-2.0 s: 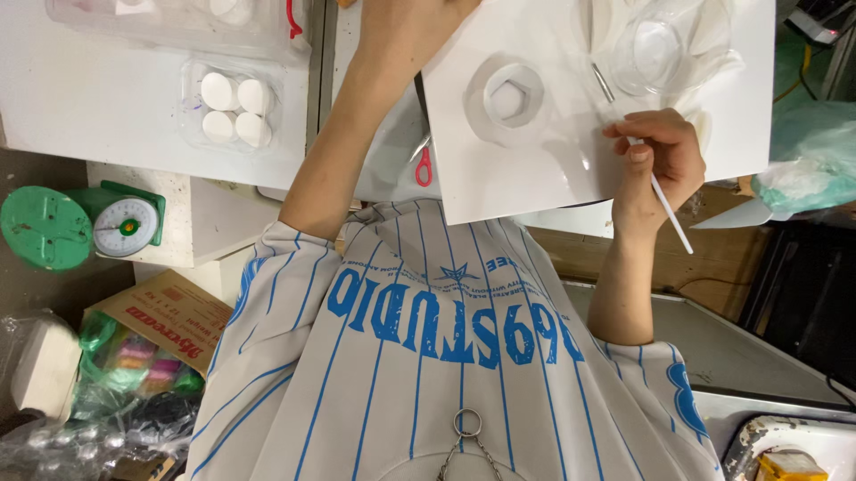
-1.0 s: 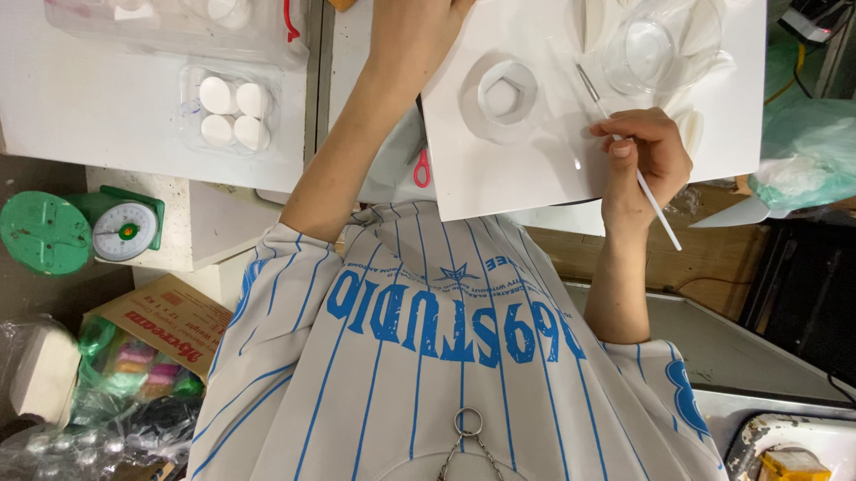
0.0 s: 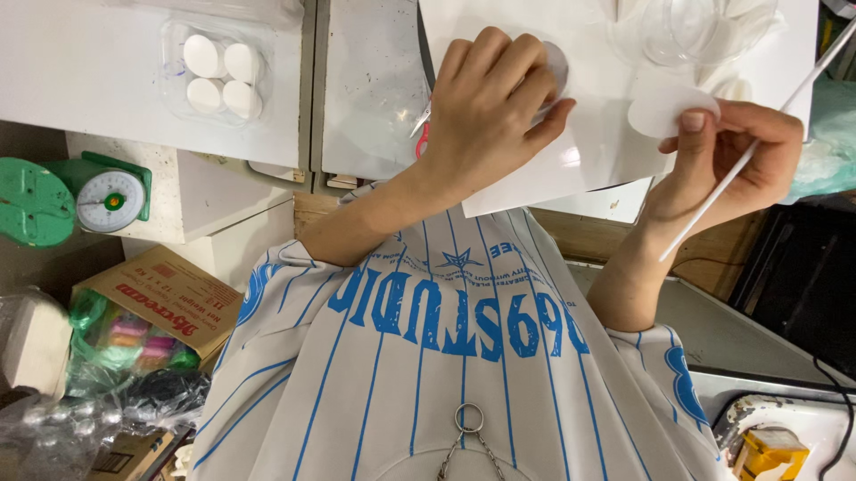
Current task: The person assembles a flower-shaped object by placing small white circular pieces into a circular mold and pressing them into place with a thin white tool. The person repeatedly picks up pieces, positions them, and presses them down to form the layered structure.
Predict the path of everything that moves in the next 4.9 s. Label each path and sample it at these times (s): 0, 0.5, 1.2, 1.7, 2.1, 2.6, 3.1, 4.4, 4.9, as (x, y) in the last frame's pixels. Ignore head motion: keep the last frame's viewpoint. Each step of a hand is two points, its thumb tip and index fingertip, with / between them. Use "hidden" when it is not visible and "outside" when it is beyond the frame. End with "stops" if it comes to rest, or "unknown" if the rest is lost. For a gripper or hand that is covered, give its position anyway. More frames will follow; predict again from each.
thin white brush: (760, 140) (685, 131) (632, 108) (628, 108) (631, 108) (610, 106) (606, 98) (662, 129) (803, 32)
white layered flower: (542, 73) (549, 65) (548, 57) (548, 57) (550, 58) (548, 65) (541, 69) (543, 90) (547, 84)
white round petal: (669, 111) (608, 106) (538, 109) (536, 107) (537, 111) (546, 104) (537, 108) hidden hidden
left hand: (572, 100)/(542, 91) (547, 129)/(540, 85) (518, 97)/(494, 115) (514, 95)/(493, 114) (530, 101)/(523, 90) (538, 113)/(525, 98) (524, 117)/(510, 99) (519, 114)/(520, 90) unknown
right hand: (696, 106)/(716, 112) (631, 108)/(644, 105) (576, 86)/(612, 121) (571, 85)/(606, 122) (560, 90)/(605, 112) (557, 95)/(587, 123) (558, 103)/(585, 130) (632, 127)/(629, 77) outside/(735, 14)

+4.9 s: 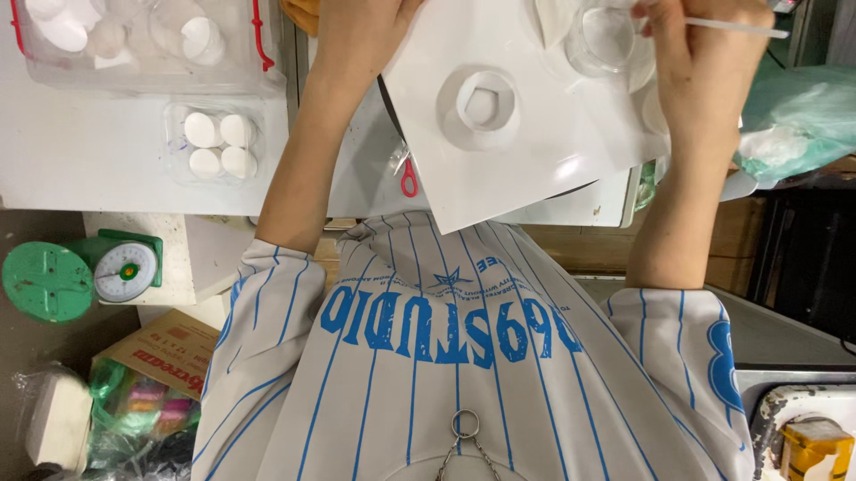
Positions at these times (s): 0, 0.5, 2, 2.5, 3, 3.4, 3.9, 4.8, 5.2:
thin white brush: (702, 23) (608, 193) (650, 142) (632, 153) (660, 133) (657, 128) (714, 123) (584, 210) (581, 212)
white layered flower: (484, 103) (484, 103) (481, 93) (483, 91) (482, 90) (487, 91) (486, 91) (498, 100) (502, 98)
white round petal: hidden hidden (568, 128) (557, 119) (574, 113) (558, 135) (516, 140) (438, 151) (443, 157)
right hand: outside/(644, 16) (582, 153)/(589, 155) (596, 123)/(606, 123) (594, 106)/(615, 111) (609, 105)/(631, 112) (594, 110)/(626, 125) (746, 92)/(700, 62) (562, 175)/(565, 176) (562, 179)/(565, 177)

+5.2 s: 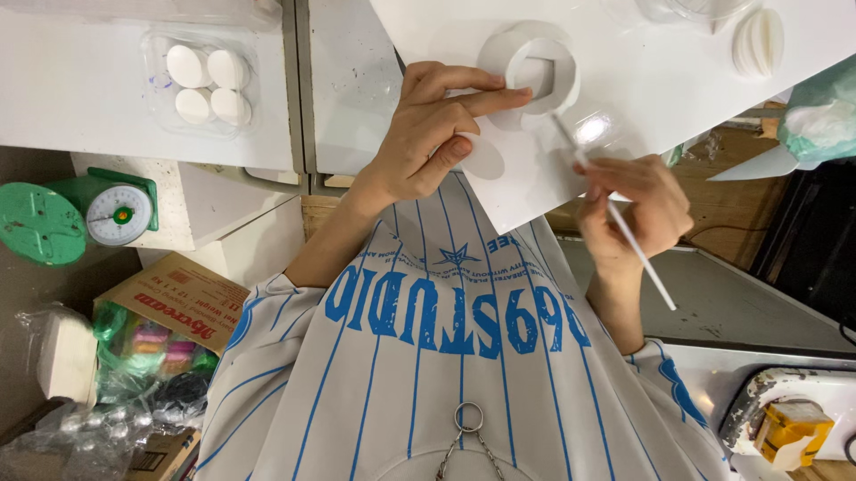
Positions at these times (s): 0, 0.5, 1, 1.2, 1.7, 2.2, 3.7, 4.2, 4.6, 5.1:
thin white brush: (613, 210) (614, 211) (652, 144) (645, 146) (632, 168) (628, 120) (604, 92) (588, 87) stops
white layered flower: (542, 76) (544, 76) (529, 60) (520, 49) (520, 49) (520, 49) (520, 49) (518, 43) (521, 49) (525, 49)
glossy white square board: (613, 37) (596, 41) stops
white round petal: (464, 139) (467, 142) (464, 127) (471, 130) (492, 134) (523, 135) (515, 92) (521, 84) (517, 88) (525, 89)
left hand: (471, 151)/(463, 154) (478, 159)/(469, 161) (484, 137)/(468, 135) (494, 143)/(479, 141) (502, 149)/(484, 150) (513, 130)/(500, 131) (495, 72)/(475, 81) (519, 92)/(508, 82) (511, 97)/(495, 80) (522, 101)/(506, 84)
right hand: (595, 171)/(598, 170) (592, 173)/(589, 173) (667, 167)/(640, 91) (662, 159)/(615, 93) (661, 170)/(592, 128) (566, 113)/(614, 128) (545, 70)/(593, 93) (544, 77)/(568, 94) (537, 83)/(566, 108) (535, 76)/(571, 107)

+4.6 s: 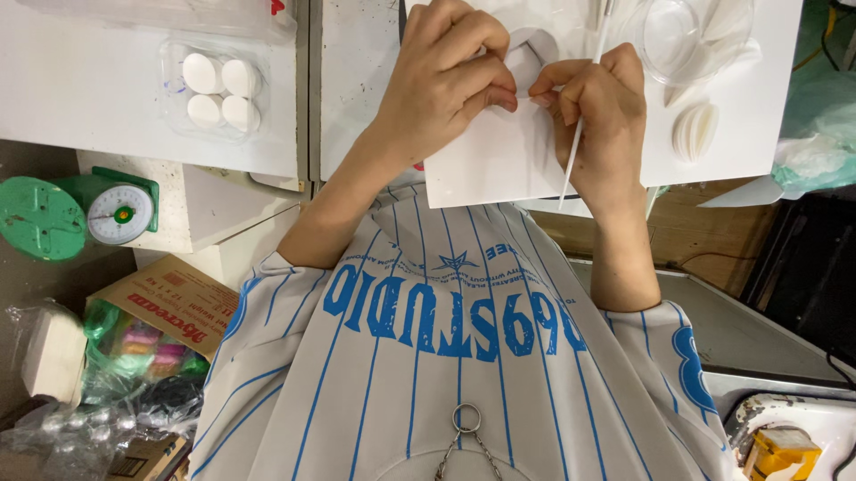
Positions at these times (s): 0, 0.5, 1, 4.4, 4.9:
thin white brush: (583, 102) (588, 99) (826, 117) (638, 179) (633, 181)
white layered flower: (528, 61) (531, 63) (537, 60) (531, 89) (531, 89)
left hand: (517, 107)/(502, 91) (527, 112)/(513, 95) (547, 118)/(537, 90) unknown
right hand: (542, 95)/(570, 119) (540, 89)/(574, 119) (781, 49)/(757, 63) (623, 142)/(637, 142) (617, 146)/(631, 141)

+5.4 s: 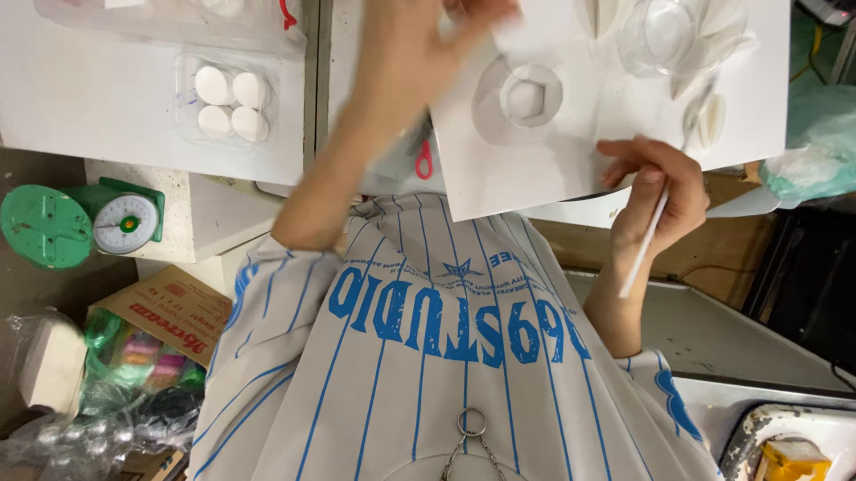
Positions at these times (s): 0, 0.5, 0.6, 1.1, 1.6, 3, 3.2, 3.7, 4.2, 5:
thin white brush: (665, 194) (645, 149) (659, 153) (603, 129) (604, 127) (607, 130) (594, 123) (591, 128) (597, 128) (700, 135)
white layered flower: (531, 96) (536, 83) (536, 83) (528, 71) (528, 71) (532, 87) (532, 80) (532, 86) (530, 91) (543, 86)
white round petal: hidden (567, 134) (579, 129) (517, 120) (519, 120) (538, 121) (536, 115) (528, 125) (522, 124) hidden
left hand: (518, 18)/outside (539, 125)/(530, 107) (522, 128)/(520, 104) (504, 99)/(485, 108) (503, 100)/(482, 112) (533, 135)/(518, 121) (538, 131)/(509, 114) (516, 124)/(503, 114) (510, 124)/(495, 117) (546, 127)/(550, 57)
right hand: (648, 160)/(641, 142) (601, 121)/(607, 120) (608, 120)/(619, 117) (551, 98)/(590, 132) (551, 93)/(589, 126) (550, 117)/(570, 130) (544, 109)/(563, 121) (538, 119)/(568, 139) (539, 122)/(581, 145) (731, 144)/(712, 93)

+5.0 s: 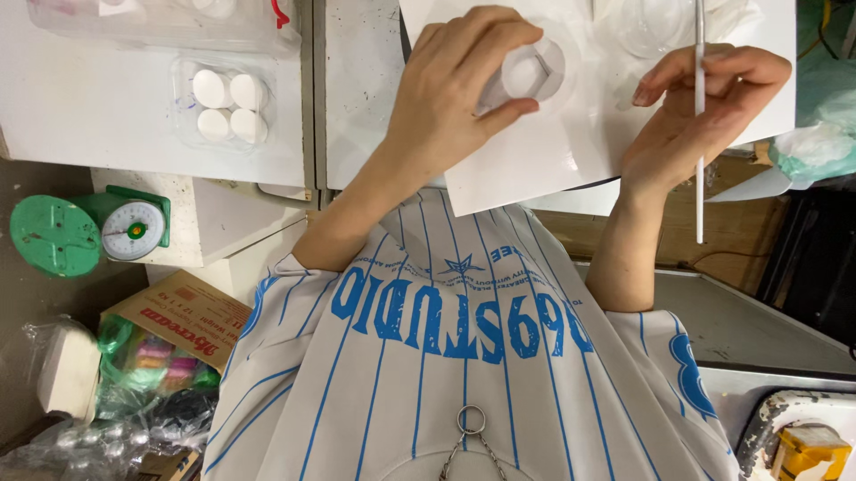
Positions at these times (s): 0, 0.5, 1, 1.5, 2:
thin white brush: (700, 114) (700, 110) (754, 94) (780, 40) (792, 43)
white layered flower: (530, 71) (519, 92) (522, 92) (534, 99) (533, 99)
left hand: (537, 113)/(535, 40) (526, 132)/(547, 15) (507, 141)/outside (548, 137)/(534, 34) (548, 134)/(527, 31)
right hand: (731, 121)/(710, 67) (698, 68)/(708, 68) (758, 68)/(744, 57) (730, 19)/(726, 5) (729, 29)/(731, 16)

